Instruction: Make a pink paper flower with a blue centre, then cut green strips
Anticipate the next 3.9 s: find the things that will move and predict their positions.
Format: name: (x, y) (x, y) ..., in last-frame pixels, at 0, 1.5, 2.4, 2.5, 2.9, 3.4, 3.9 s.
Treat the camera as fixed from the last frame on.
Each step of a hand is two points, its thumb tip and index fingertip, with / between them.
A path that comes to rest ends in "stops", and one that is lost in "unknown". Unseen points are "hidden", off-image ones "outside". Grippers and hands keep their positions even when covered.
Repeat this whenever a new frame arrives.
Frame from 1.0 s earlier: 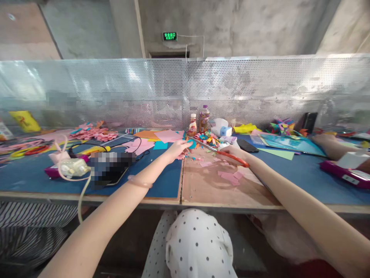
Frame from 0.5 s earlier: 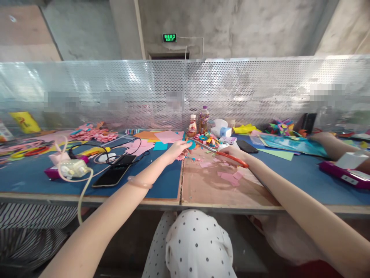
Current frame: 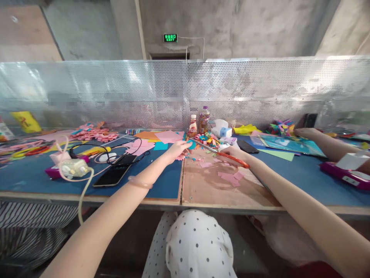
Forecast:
right hand: (220, 160)/(219, 162) (222, 160)/(219, 162) (224, 160)/(220, 162) (225, 159)/(221, 162) (223, 158)/(223, 161) (218, 152)/(222, 154) (219, 155)/(224, 155)

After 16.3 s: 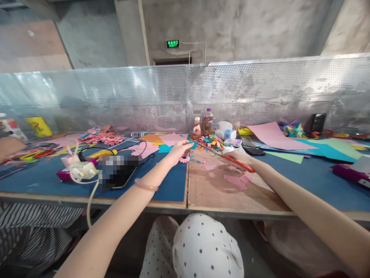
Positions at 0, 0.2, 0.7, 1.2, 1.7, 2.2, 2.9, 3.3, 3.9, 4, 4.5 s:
right hand: (223, 161)/(226, 164) (224, 162)/(226, 164) (224, 162)/(225, 165) (222, 161)/(227, 164) (220, 159)/(226, 158) (220, 156)/(226, 156) (218, 158)/(222, 163) stops

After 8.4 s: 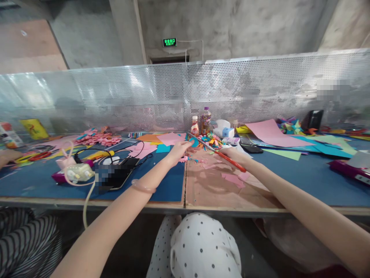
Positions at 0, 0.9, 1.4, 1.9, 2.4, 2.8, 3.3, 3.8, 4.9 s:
red-handled scissors: (219, 153) (218, 153) (219, 154) (219, 154) (220, 153) (230, 151) (240, 151) (240, 156) (240, 158)
small blue paper piece: (194, 143) (194, 143) (194, 143) (192, 143) (190, 143) (189, 143) (188, 145) (187, 143) (186, 140)
left hand: (195, 140)/(197, 146) (196, 141)/(197, 146) (195, 141)/(196, 144) (193, 140)/(194, 145) (193, 141)/(194, 146) (192, 141)/(193, 146) (192, 143)/(191, 147) (190, 145)/(191, 147) (187, 142)/(189, 144)
right hand: (216, 156)/(220, 161) (217, 157)/(220, 161) (217, 157)/(220, 161) (216, 157)/(221, 162) (220, 155)/(225, 156) (228, 149)/(233, 145) (240, 147)/(240, 141) (239, 154)/(239, 152) (192, 141)/(190, 134)

